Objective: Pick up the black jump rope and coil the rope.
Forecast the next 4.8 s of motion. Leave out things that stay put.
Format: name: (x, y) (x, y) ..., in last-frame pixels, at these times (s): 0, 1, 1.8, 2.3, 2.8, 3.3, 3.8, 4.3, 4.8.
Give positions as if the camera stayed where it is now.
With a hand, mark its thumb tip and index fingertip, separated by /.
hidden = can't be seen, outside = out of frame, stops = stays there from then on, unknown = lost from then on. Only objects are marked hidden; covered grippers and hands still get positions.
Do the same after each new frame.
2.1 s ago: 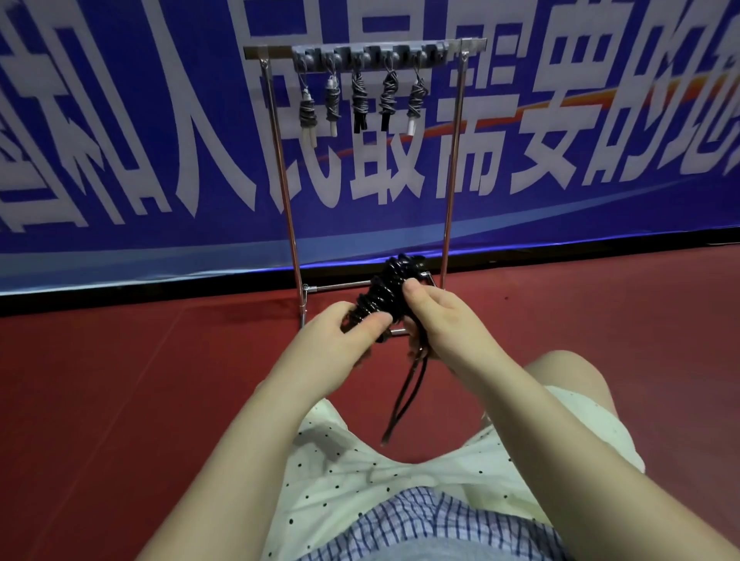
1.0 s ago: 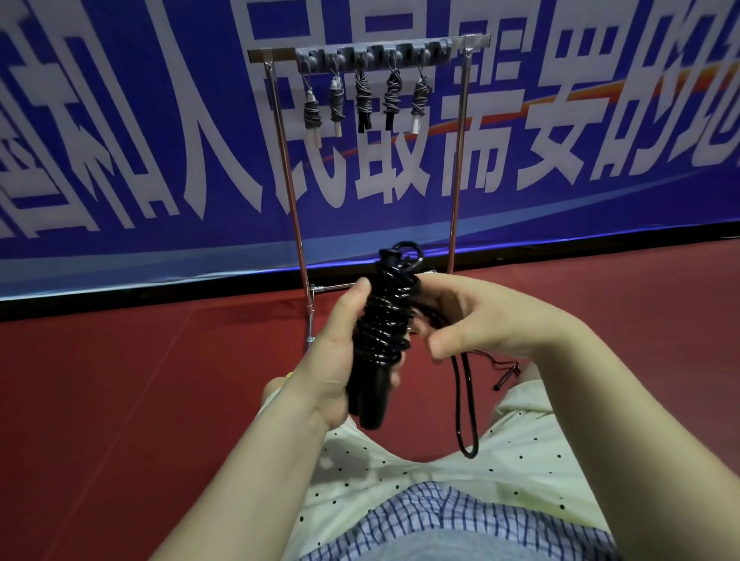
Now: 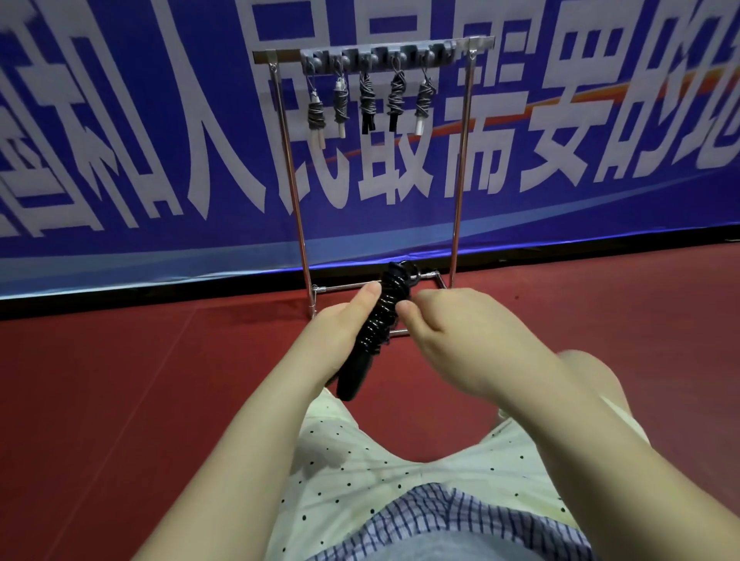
black jump rope with thick handles: (376, 324) (379, 299) (377, 336) (346, 343) (395, 356) (414, 373) (415, 360) (386, 350) (398, 351)
left hand: (376, 278)/(391, 325) (356, 266)/(364, 235) (397, 326)/(392, 317) (361, 314)/(361, 309) (393, 328)/(416, 318) (419, 350)/(431, 328) (392, 312)/(429, 311) (377, 295)/(410, 305) (414, 308)/(410, 290)
right hand: (391, 296)/(423, 335) (411, 275)/(390, 291) (411, 324)/(392, 327) (426, 283)/(442, 310) (448, 238)/(440, 275) (436, 253)/(438, 285) (439, 241)/(438, 284) (428, 272)/(421, 256) (430, 260)/(424, 249)

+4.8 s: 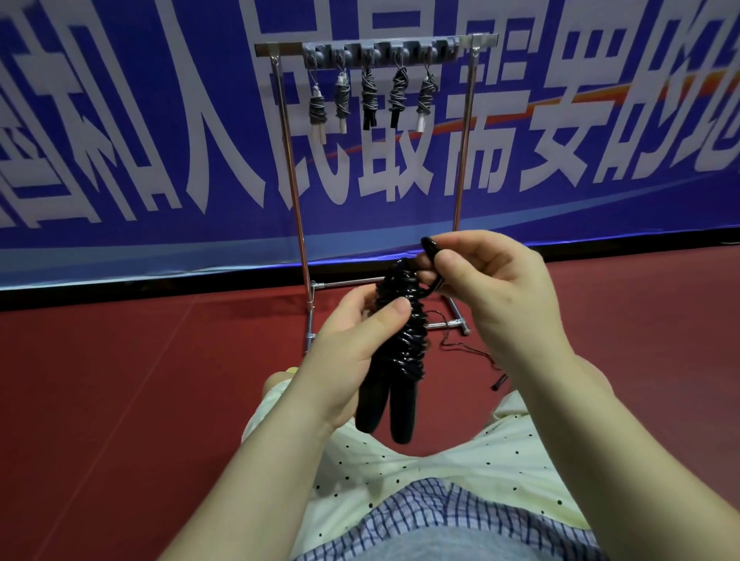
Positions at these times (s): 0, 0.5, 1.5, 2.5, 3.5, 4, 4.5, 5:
black jump rope with thick handles: (399, 345) (404, 355) (389, 366) (381, 357) (391, 364) (381, 328) (416, 196) (438, 81)
left hand: (416, 302)/(411, 285) (426, 317)/(418, 264) (420, 327)/(428, 267) (402, 326)/(409, 292) (416, 341)/(424, 306) (387, 281)/(397, 273) (418, 187)/(413, 191) (436, 49)/(442, 69)
right hand: (432, 254)/(427, 243) (423, 280)/(425, 287) (409, 291)/(405, 294) (427, 294)/(399, 283) (414, 282)/(434, 293) (402, 233)/(416, 244) (424, 124)/(422, 132) (452, 48)/(451, 38)

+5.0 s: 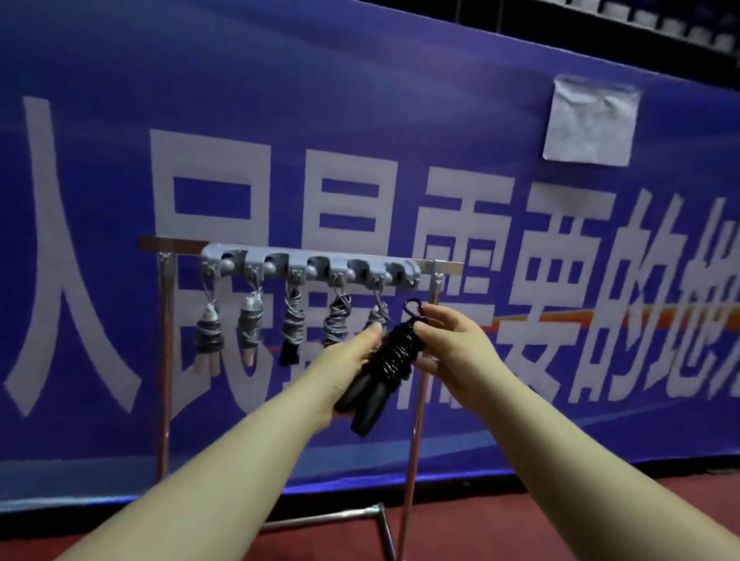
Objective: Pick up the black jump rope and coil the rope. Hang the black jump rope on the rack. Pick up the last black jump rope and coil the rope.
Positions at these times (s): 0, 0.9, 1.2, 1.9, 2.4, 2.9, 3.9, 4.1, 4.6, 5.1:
black jump rope with thick handles: (388, 364) (404, 312) (404, 329) hidden hidden hidden hidden hidden hidden hidden
left hand: (386, 328)/(396, 357) (402, 313)/(400, 300) (403, 336)/(398, 318) outside outside outside unknown
right hand: (413, 325)/(411, 307) (418, 289)/(415, 277) (413, 312)/(415, 301) outside outside outside outside unknown

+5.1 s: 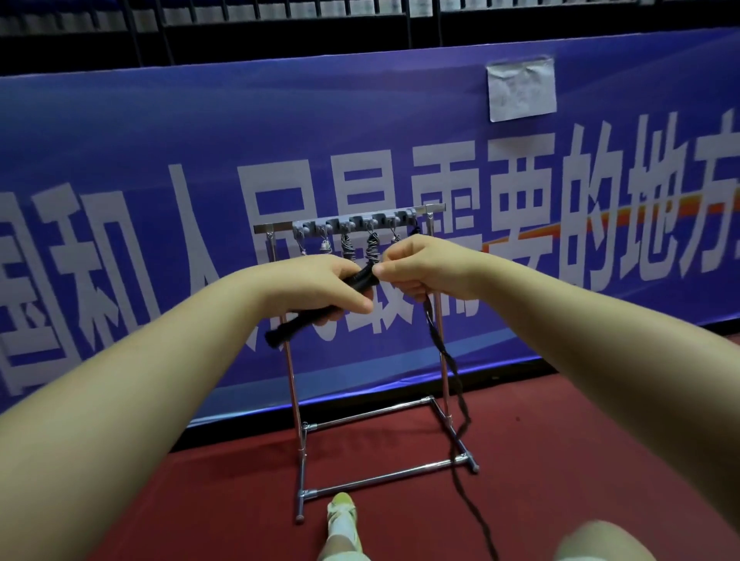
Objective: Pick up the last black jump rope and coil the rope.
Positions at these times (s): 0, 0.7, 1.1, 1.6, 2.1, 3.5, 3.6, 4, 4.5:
black jump rope with slim handles: (347, 289) (345, 277) (311, 272) (355, 303) (349, 307) (312, 317) (307, 330) (312, 349) (344, 361)
left hand: (373, 306)/(368, 302) (369, 258)/(385, 261) (333, 249)/(350, 240) (381, 321)/(395, 311) (378, 305)/(395, 307) (329, 282)/(332, 303) (325, 296)/(328, 311) (338, 323)/(341, 331) (363, 338)/(370, 351)
right hand: (371, 271)/(394, 284) (384, 229)/(379, 285) (359, 263)/(360, 299) (365, 265)/(361, 264) (369, 258)/(379, 271) (351, 299)/(351, 319) (358, 324)/(353, 328) (370, 316)/(374, 324) (350, 301)/(354, 308)

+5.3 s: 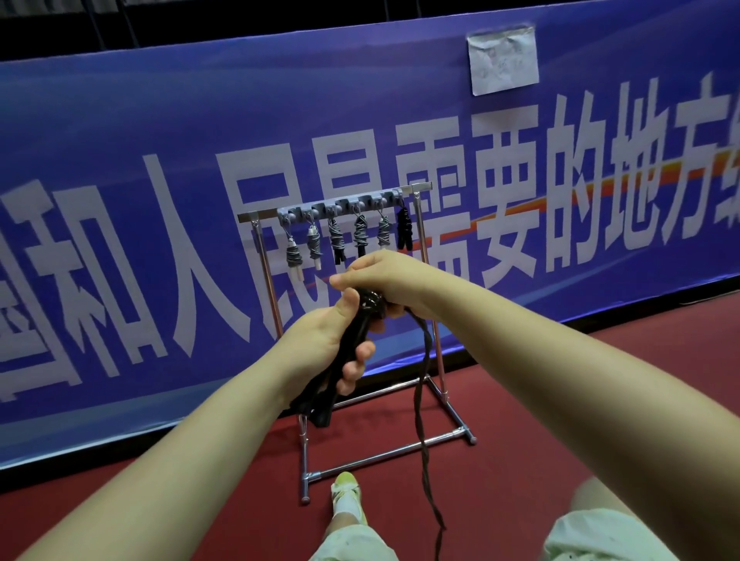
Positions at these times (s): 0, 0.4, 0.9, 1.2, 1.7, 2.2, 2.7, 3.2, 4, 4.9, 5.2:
black jump rope with slim handles: (347, 341) (352, 346) (338, 348) (369, 339) (393, 312) (383, 371) (374, 363) (343, 348) (379, 358) (365, 369) (379, 387)
left hand: (357, 283)/(387, 329) (366, 287)/(389, 339) (359, 301)/(382, 335) (390, 294)/(402, 324) (412, 284)/(402, 287) (407, 363)/(417, 366) (397, 361)/(403, 371) (363, 353)/(355, 361) (400, 377)/(396, 390) (355, 365)/(351, 418) (390, 394)/(371, 402)
right hand: (324, 280)/(353, 295) (324, 291)/(347, 300) (358, 274)/(345, 303) (398, 289)/(385, 315) (415, 291)/(403, 321) (405, 311)/(388, 337) (399, 342)/(409, 374) (379, 357)/(404, 372) (392, 278)/(362, 334) (371, 358)/(358, 403) (373, 352)/(375, 402)

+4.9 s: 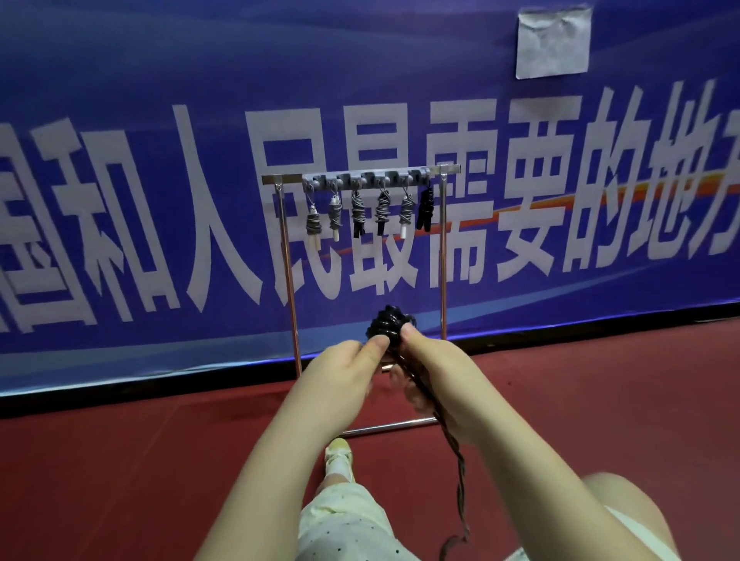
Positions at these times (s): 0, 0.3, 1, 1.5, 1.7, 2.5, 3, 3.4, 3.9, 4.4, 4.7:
black jump rope with slim handles: (388, 333) (402, 350) (425, 376) (395, 350) (389, 352) (416, 371) (424, 384) (414, 367) (402, 369) (416, 386) (431, 381)
left hand: (380, 327)/(370, 377) (414, 358)/(392, 365) (408, 355)/(462, 404) (394, 358)/(399, 387) (387, 364)/(385, 392) (424, 398)/(420, 399) (416, 381)/(457, 429) (411, 375)/(417, 416) (397, 381)/(388, 417) (404, 395)/(390, 414) (434, 411)/(427, 402)
right hand: (396, 323)/(378, 365) (402, 315)/(396, 365) (439, 339)/(409, 348) (416, 314)/(421, 387) (412, 325)/(440, 376) (416, 342)/(417, 379) (449, 344)/(420, 375) (430, 328)/(407, 379) (426, 345)/(437, 397) (414, 355)/(412, 401) (427, 357)/(439, 379)

